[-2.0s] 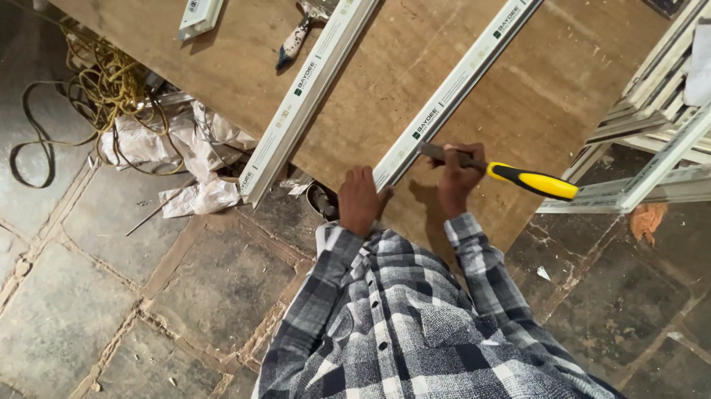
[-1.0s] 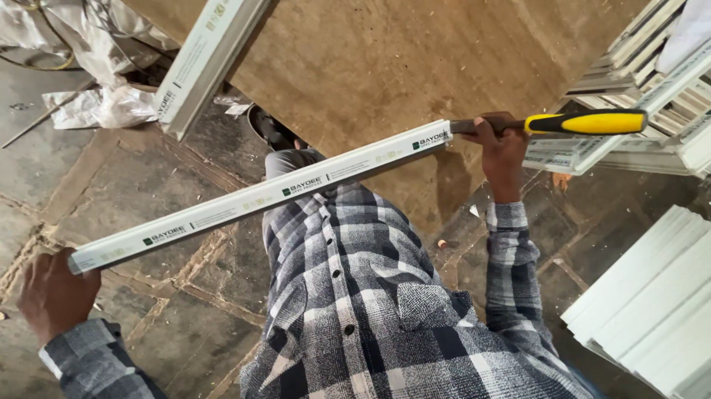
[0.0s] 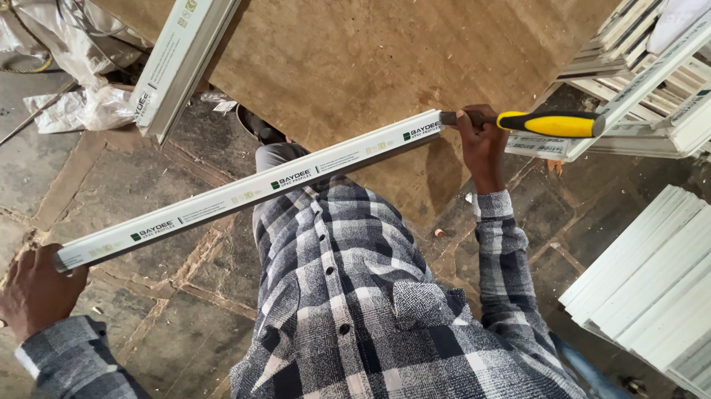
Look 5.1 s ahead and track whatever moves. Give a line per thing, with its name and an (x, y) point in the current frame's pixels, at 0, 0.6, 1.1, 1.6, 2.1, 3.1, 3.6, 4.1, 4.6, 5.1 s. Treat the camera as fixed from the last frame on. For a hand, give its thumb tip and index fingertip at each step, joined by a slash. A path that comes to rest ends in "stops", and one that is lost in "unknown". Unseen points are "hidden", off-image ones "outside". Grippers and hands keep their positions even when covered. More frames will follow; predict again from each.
long white PVC window profile: (251, 192) (252, 213) (249, 202) (251, 196) (250, 193) stops
chisel with yellow and black handle: (512, 121) (500, 161) (527, 172) (517, 157) (512, 157) (510, 157) (510, 160) (509, 157) (507, 152) (481, 128)
left hand: (85, 260)/(57, 258) (103, 273)/(83, 264) (79, 257)/(53, 251) (84, 246)/(58, 244) (84, 242)/(55, 238) (80, 242)/(50, 231) (82, 241)/(52, 236) (80, 239)/(53, 235) (82, 237)/(55, 232) (79, 237)/(52, 228)
right hand: (460, 113)/(462, 112) (455, 147)/(458, 150) (471, 166)/(471, 169) (478, 152)/(478, 151) (474, 152)/(474, 150) (474, 152)/(472, 151) (474, 153)/(473, 152) (473, 152)/(472, 150) (473, 146)/(473, 146) (458, 149)/(455, 144)

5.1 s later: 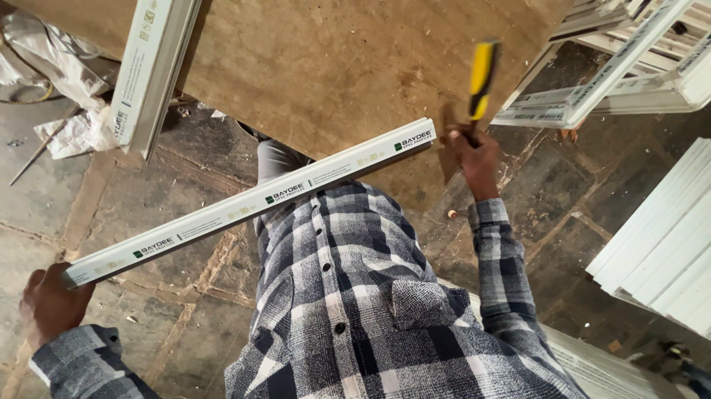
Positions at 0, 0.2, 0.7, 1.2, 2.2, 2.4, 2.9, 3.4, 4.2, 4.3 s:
long white PVC window profile: (251, 204) (251, 202) (249, 200) (246, 193) stops
chisel with yellow and black handle: (475, 111) (454, 116) (438, 117) (440, 109) (422, 122) (419, 119) (435, 116) (433, 118) (426, 106) (428, 103)
left hand: (93, 274)/(67, 269) (93, 271)/(64, 267) (84, 266)/(59, 262) (72, 257)/(54, 253) (62, 260)/(44, 252) (63, 257)/(46, 254) (65, 255)/(48, 255) (64, 257)/(48, 252) (64, 257)/(48, 257) (64, 257)/(46, 258)
right hand: (455, 136)/(451, 131) (440, 138)/(441, 135) (440, 132)/(448, 135) (438, 125)/(440, 131) (432, 137)/(443, 132) (431, 135)/(440, 131) (443, 134)/(445, 128) (441, 137)/(448, 131) (436, 130)/(444, 130) (436, 128)/(443, 129)

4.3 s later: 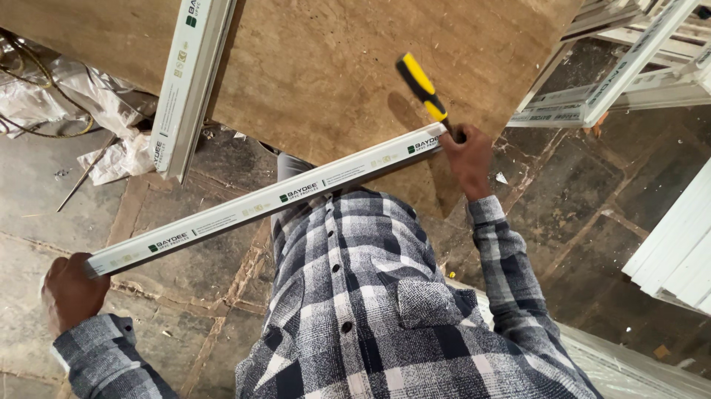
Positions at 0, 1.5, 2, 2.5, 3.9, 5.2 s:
long white PVC window profile: (267, 202) (293, 167) (299, 169) (305, 170) (334, 179) (308, 172)
chisel with yellow and black handle: (437, 111) (505, 116) (502, 114) (543, 163) (504, 182) (580, 115)
left hand: (106, 264)/(91, 265) (152, 214)/(151, 218) (317, 182)/(315, 176) (436, 162)/(453, 121) (494, 124)/(516, 93) (483, 148)/(506, 119)
right hand: (446, 134)/(453, 136) (479, 132)/(492, 134) (479, 124)/(495, 135) (500, 152)/(508, 154) (462, 165)/(453, 163) (531, 108)/(524, 109)

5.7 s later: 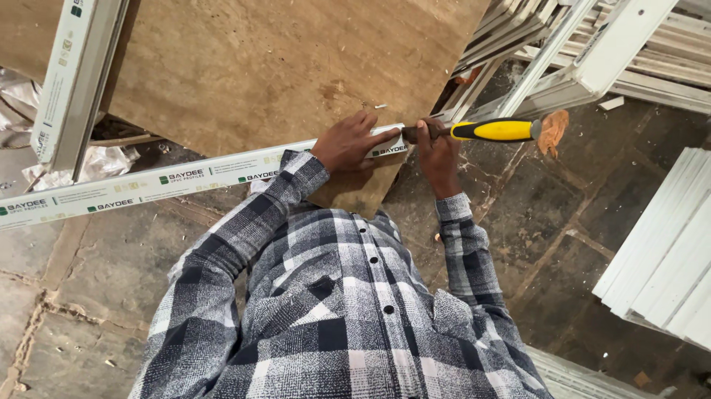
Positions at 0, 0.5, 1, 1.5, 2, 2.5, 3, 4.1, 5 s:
chisel with yellow and black handle: (464, 131) (465, 145) (474, 157) (426, 124) (416, 132) (399, 113) (404, 110) stops
left hand: (378, 160)/(400, 129) (384, 158)/(402, 127) (373, 157)/(393, 136) (379, 157)/(397, 135) (378, 162)/(384, 126) (374, 161)/(384, 122) (366, 139)/(383, 114) (361, 131)/(385, 112) (361, 134)/(377, 120)
right hand: (422, 122)/(420, 122) (422, 137)/(423, 136) (442, 153)/(436, 147) (403, 142)/(405, 141) (393, 150)/(406, 146) (396, 128)/(406, 136) (404, 127)/(405, 126) stops

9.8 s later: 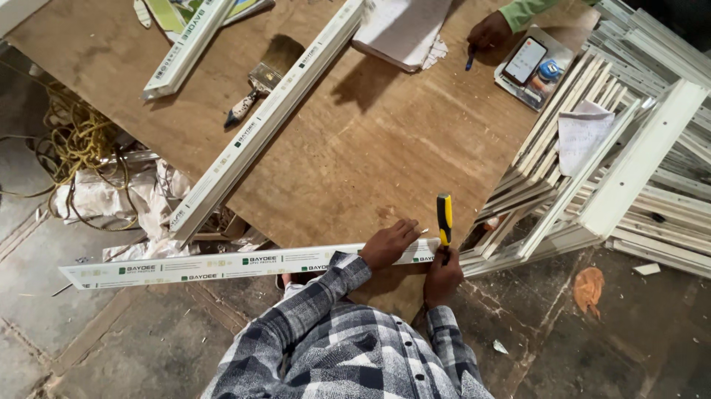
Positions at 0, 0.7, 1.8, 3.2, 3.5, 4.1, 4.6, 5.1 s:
left hand: (408, 243)/(419, 230) (413, 242)/(423, 227) (417, 237)/(421, 228) (421, 267)/(431, 241) stops
right hand: (442, 247)/(442, 250) (443, 241)/(446, 238) (446, 229)/(449, 231) (446, 243)/(446, 247) stops

